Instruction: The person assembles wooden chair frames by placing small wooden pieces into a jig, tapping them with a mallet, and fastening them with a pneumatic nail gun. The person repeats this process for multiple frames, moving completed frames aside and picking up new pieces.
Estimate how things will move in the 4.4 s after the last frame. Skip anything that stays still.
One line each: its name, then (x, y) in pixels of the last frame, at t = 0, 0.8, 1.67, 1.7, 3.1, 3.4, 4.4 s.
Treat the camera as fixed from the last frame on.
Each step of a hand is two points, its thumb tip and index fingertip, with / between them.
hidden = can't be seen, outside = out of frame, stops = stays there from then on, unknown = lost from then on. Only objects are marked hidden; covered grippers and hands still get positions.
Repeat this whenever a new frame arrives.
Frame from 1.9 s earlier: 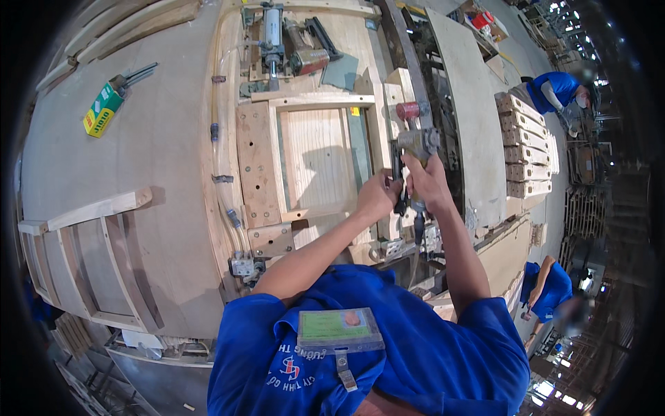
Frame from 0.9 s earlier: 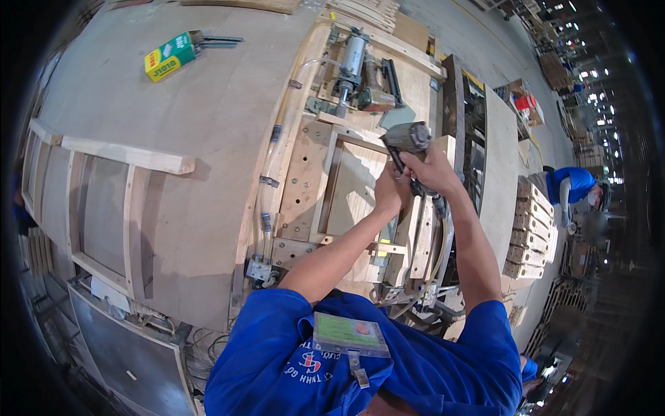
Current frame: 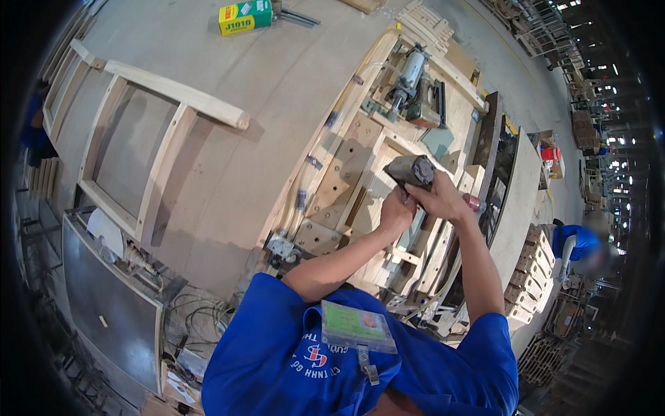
grey pneumatic nail gun: (414, 179) (368, 224) (492, 288) (491, 288) (486, 293) stops
wooden chair frame: (390, 203) (390, 203) (390, 203) (390, 203) (455, 207) (328, 111) (124, 129)
left hand: (410, 194)/(408, 193) (382, 241)/(389, 243) (338, 260)/(333, 253) (343, 263)/(339, 253) (447, 267)/(446, 247) (370, 200)/(349, 169) (192, 122)/(180, 115)
right hand: (408, 190)/(410, 175) (368, 241)/(363, 218) (488, 289)/(502, 281) (488, 289)/(502, 281) (508, 299)/(505, 292) (493, 281)/(487, 278) (431, 262)/(427, 258)

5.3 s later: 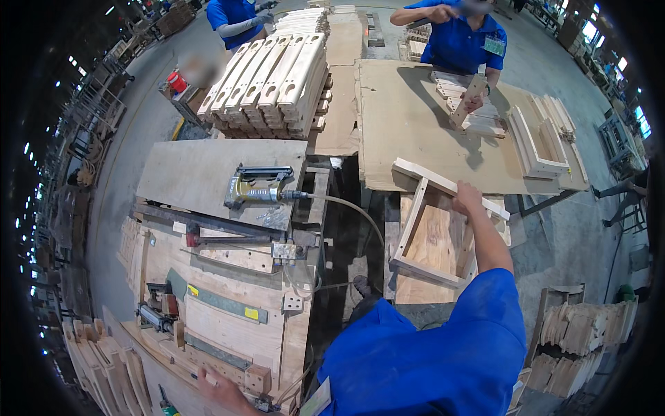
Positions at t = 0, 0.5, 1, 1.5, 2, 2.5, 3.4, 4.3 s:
wooden chair frame: (445, 229) (421, 233) (246, 264) (207, 303) (222, 315) (219, 316) (220, 309) (226, 316)
left hand: (208, 367)/(201, 369) (245, 322)/(241, 319) (282, 352)/(260, 345) (244, 327)/(236, 326) (255, 335)/(249, 334) (247, 379)/(244, 379) (232, 317)/(236, 318) (233, 322)/(237, 325)
right hand: (456, 194)/(459, 183) (459, 215)/(464, 201) (295, 216)/(308, 192) (207, 273)/(207, 251) (228, 291)/(218, 278) (260, 332)/(247, 324) (240, 254)/(229, 239) (231, 245)/(227, 232)

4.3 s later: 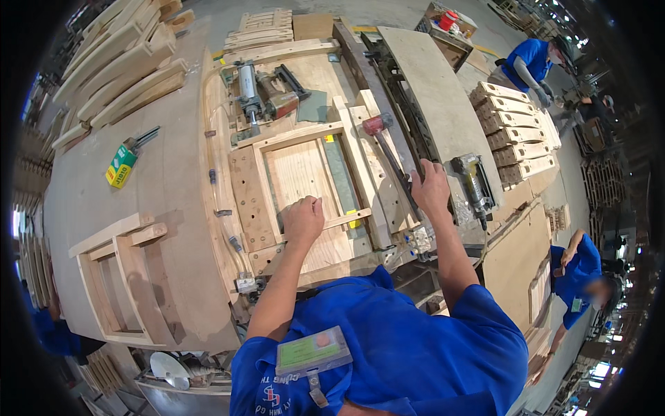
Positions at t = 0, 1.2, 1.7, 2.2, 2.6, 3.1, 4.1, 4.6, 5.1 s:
grey pneumatic nail gun: (473, 184) (473, 184) (473, 184) (473, 184) (473, 184) (470, 180) (394, 227) (375, 138) (365, 128)
red-headed mallet: (389, 151) (434, 88) (329, 71) (321, 123) (384, 137) stops
left hand: (320, 201)/(315, 205) (321, 202)/(316, 206) (320, 203)/(316, 208) (321, 205)/(316, 207) (319, 206)/(315, 208) (339, 211)/(339, 210) (390, 238)/(388, 249) (373, 164)/(369, 173) (366, 151)/(360, 159)
right hand: (415, 172)/(423, 163) (416, 146)/(402, 162) (331, 116)/(329, 140) (338, 149)/(346, 155) (395, 170)/(400, 163) (466, 182)/(477, 177) (385, 226)/(394, 214) (365, 138)/(370, 137) (353, 127)/(366, 124)

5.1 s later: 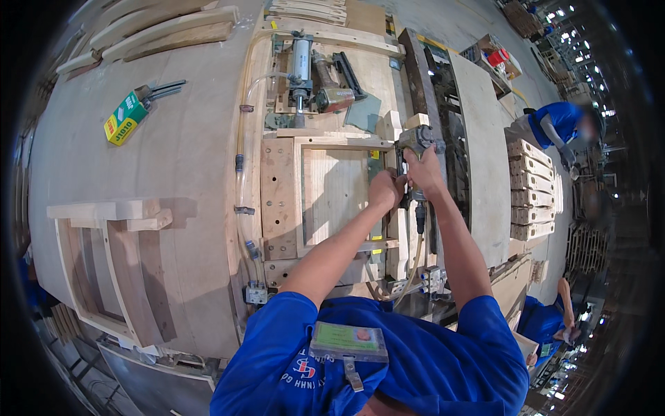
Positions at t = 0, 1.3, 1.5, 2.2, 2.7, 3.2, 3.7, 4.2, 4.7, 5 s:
grey pneumatic nail gun: (418, 156) (329, 139) (339, 180) (323, 242) (441, 242) (501, 228) (499, 237) stops
wooden chair frame: (348, 194) (348, 194) (348, 194) (348, 194) (348, 194) (348, 194) (348, 194) (346, 194) (349, 177) (369, 142)
left hand: (406, 176)/(396, 180) (344, 149)/(345, 154) (354, 190)/(360, 190) (350, 235)/(358, 233) (291, 293)/(285, 282) (350, 266)/(344, 251) (353, 244)/(348, 232) (356, 244)/(357, 233) (365, 246)/(361, 237) (408, 224)/(404, 212)
right hand: (404, 150)/(415, 149) (332, 152)/(323, 131) (343, 195)/(333, 177) (332, 250)/(320, 234) (439, 242)/(438, 231) (496, 224)/(507, 209) (429, 293)/(424, 290) (447, 257)/(444, 243) (385, 182)/(393, 169) (443, 132)/(454, 107)

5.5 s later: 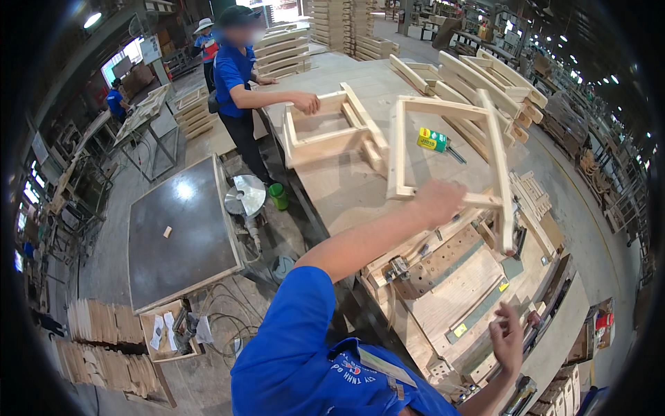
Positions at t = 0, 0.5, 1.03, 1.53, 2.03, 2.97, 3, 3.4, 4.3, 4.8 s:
wooden chair frame: (452, 154) (362, 157) (332, 144) stops
black waist bag with strap: hidden hidden hidden hidden hidden hidden hidden hidden (108, 321) (126, 298)
left hand: (455, 210)/(455, 198) (377, 190)/(374, 179) (356, 238)/(352, 233) (266, 366)/(267, 362) (230, 397)/(233, 393) outside outside outside (138, 407)/(142, 411) (101, 356)/(105, 360)
right hand: (494, 324)/(503, 304) (424, 331)/(428, 317) (357, 331)/(354, 331) (330, 330)/(333, 331) (256, 338)/(262, 337) (172, 378)/(177, 378) (170, 379)/(175, 379) (160, 379)/(163, 380) (103, 299)/(105, 304) (118, 259)/(120, 263)

